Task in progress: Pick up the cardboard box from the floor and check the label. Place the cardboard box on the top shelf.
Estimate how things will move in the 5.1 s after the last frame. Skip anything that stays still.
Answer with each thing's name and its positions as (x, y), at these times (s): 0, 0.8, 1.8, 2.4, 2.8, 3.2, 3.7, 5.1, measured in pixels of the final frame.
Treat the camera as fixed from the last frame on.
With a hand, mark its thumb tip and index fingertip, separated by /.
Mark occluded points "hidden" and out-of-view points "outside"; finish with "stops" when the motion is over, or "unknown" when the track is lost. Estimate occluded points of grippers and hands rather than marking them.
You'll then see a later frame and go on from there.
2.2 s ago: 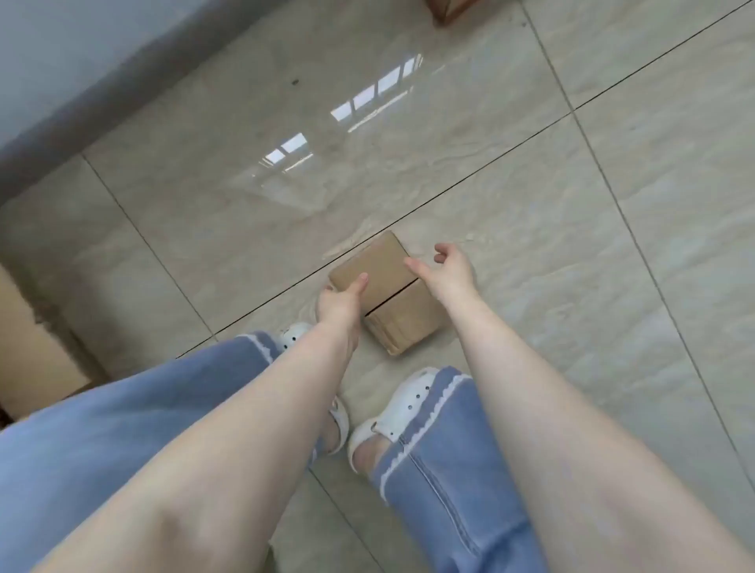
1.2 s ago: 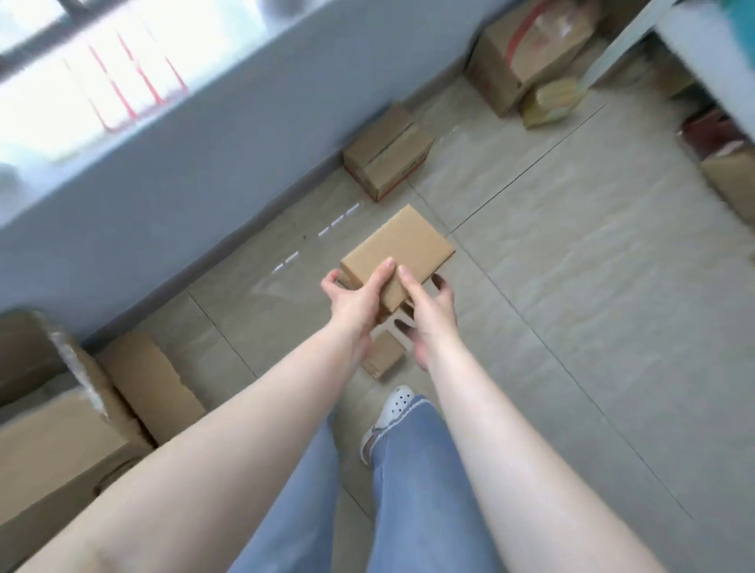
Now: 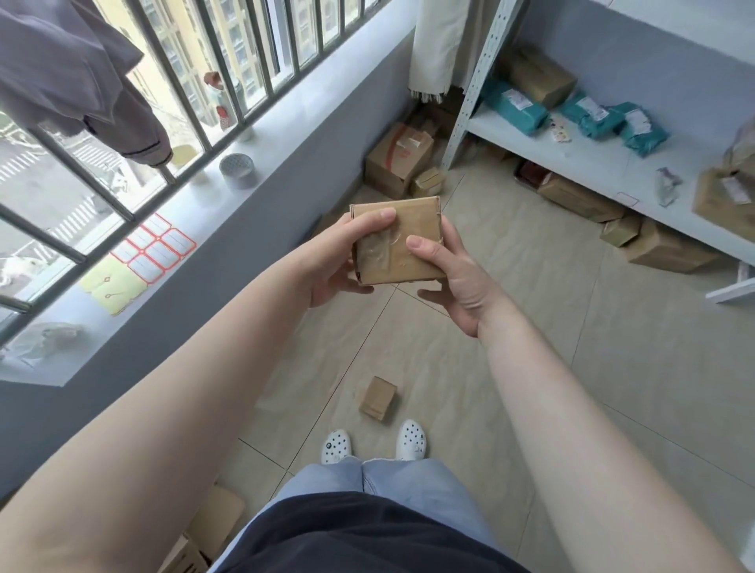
small cardboard box with white shipping label: (396, 241) (418, 232) (407, 217) (406, 189) (449, 205) (555, 221) (704, 230) outside
left hand: (398, 215)/(396, 222) (413, 186)/(410, 232) (420, 206)/(355, 165) (415, 196)/(389, 204) (456, 213)/(442, 176) (551, 235)/(539, 213) (706, 241)/(697, 227) outside
right hand: (403, 243)/(413, 212) (417, 233)/(440, 190) (423, 209)/(444, 206) (418, 198)/(419, 213) (453, 218)/(465, 207) (556, 236)/(565, 221) (710, 239)/(697, 235) outside

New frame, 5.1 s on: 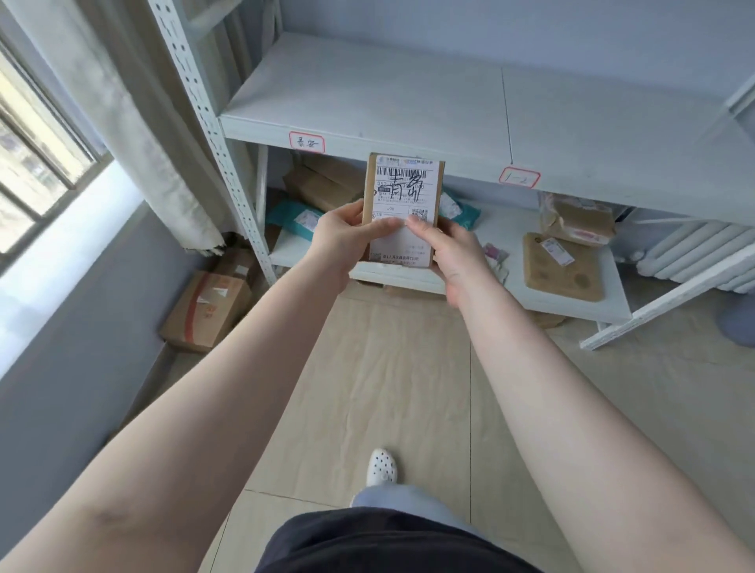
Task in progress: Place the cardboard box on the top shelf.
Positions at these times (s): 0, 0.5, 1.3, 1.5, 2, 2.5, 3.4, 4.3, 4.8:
small cardboard box with white shipping label: (402, 210) (411, 143) (407, 69) (404, 63) (406, 41) outside outside outside outside
left hand: (400, 222)/(394, 207) (409, 148)/(404, 137) (402, 75)/(391, 67) (401, 71)/(385, 65) (400, 50)/(380, 24) outside outside outside outside
right hand: (406, 220)/(409, 213) (414, 149)/(416, 147) (407, 72)/(411, 69) (404, 62)/(413, 65) (404, 52)/(426, 44) outside outside outside outside

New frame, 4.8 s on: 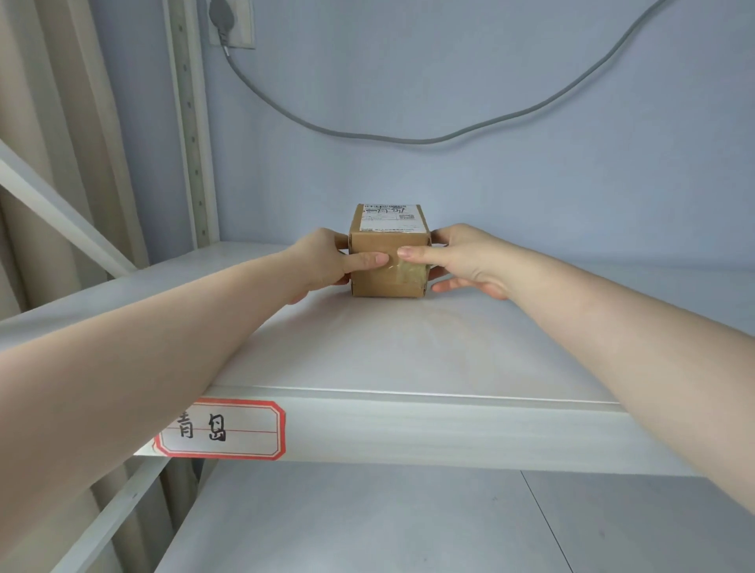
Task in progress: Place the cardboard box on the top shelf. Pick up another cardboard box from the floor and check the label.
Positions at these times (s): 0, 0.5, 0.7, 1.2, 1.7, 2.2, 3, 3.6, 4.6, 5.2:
left hand: (396, 259)/(377, 256) (391, 249)/(368, 262) (395, 246)/(372, 259) (398, 247)/(371, 263) (397, 247)/(373, 253) (395, 244)/(366, 246) (378, 244)/(361, 252) (213, 541)/(215, 524) unknown
right hand: (395, 253)/(402, 250) (396, 247)/(406, 256) (400, 252)/(407, 258) (400, 252)/(413, 259) (401, 252)/(414, 258) (398, 250)/(418, 251) (421, 245)/(440, 235) (302, 552)/(295, 562) unknown

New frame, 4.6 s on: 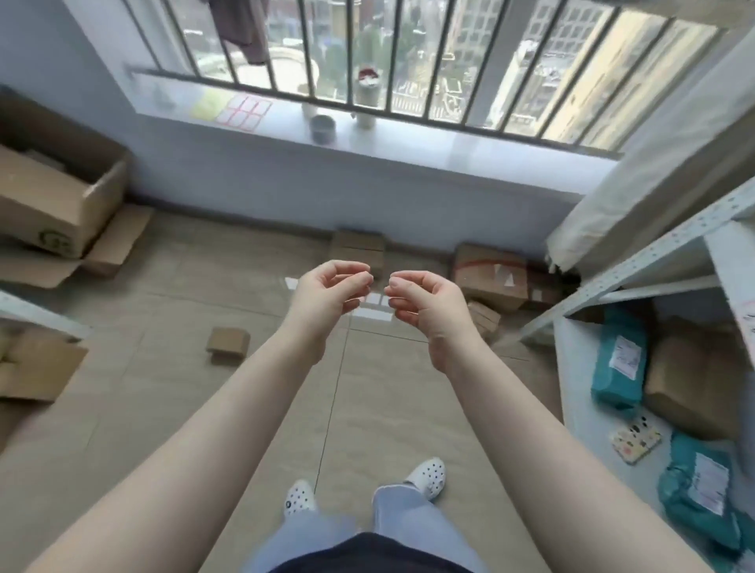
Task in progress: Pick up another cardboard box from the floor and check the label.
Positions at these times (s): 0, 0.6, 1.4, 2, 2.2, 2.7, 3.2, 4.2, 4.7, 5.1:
worn small cardboard box with scribbled label: (228, 343) (228, 343) (228, 343) (228, 343) (228, 343) (228, 343) (228, 343) (232, 342) (240, 295) (208, 229)
left hand: (368, 279)/(371, 273) (69, 342)/(65, 335) outside outside (14, 238)/(14, 230) (89, 221)/(96, 217) (152, 240)/(161, 237) (232, 336)/(236, 331) (239, 284)/(243, 280) (196, 218)/(230, 219)
right hand: (389, 283)/(389, 281) (123, 326)/(121, 325) (40, 245)/(40, 243) (22, 259)/(23, 257) (49, 258)/(50, 255) (121, 240)/(126, 241) (170, 261)/(181, 272) (234, 340)/(234, 343) (240, 293)/(243, 303) (208, 229)/(213, 237)

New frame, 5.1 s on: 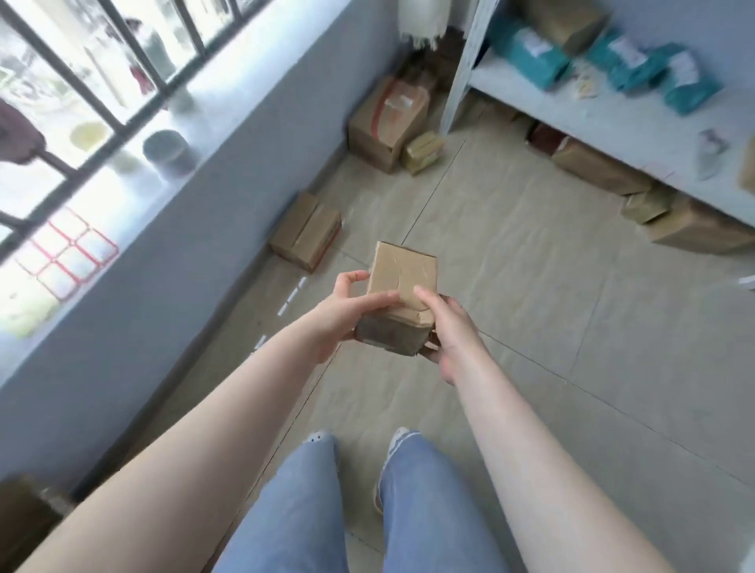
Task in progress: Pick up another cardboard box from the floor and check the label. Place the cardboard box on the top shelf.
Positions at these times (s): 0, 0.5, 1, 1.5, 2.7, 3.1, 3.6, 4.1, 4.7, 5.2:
worn small cardboard box with scribbled label: (398, 298) (387, 305) (383, 324) (342, 318) (400, 260) (404, 289) (473, 325) (575, 278) (641, 149) (682, 42)
left hand: (399, 298)/(373, 275) (391, 319)/(371, 246) (367, 358)/(392, 273) (361, 288)/(372, 284) (391, 281)/(307, 206) (395, 318)/(393, 268) (464, 343)/(459, 309) (574, 293)/(570, 272) (645, 153)/(641, 137) (678, 44)/(671, 38)
right hand: (415, 289)/(414, 293) (408, 296)/(395, 290) (402, 311)/(395, 291) (360, 294)/(385, 263) (410, 290)/(431, 281) (404, 307)/(432, 280) (471, 346)/(487, 330) (576, 291)/(582, 280) (642, 157)/(644, 155) (681, 49)/(688, 48)

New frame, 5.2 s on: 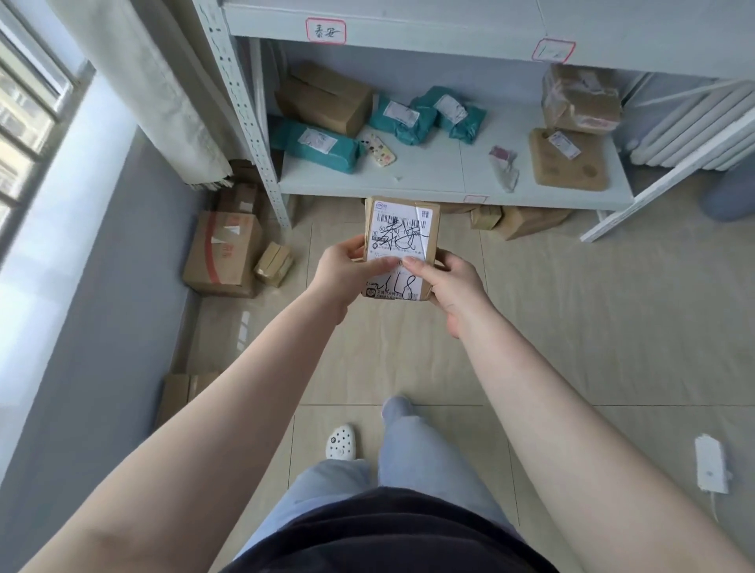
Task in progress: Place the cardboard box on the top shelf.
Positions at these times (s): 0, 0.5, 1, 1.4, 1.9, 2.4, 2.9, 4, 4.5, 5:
worn small cardboard box with scribbled label: (400, 249) (416, 145) (415, 45) outside outside outside outside outside stops
left hand: (395, 263)/(390, 244) (414, 153)/(406, 143) (414, 50)/(407, 36) outside outside outside outside outside stops
right hand: (401, 262)/(408, 252) (418, 153)/(420, 149) (417, 55)/(419, 53) outside outside outside outside outside stops

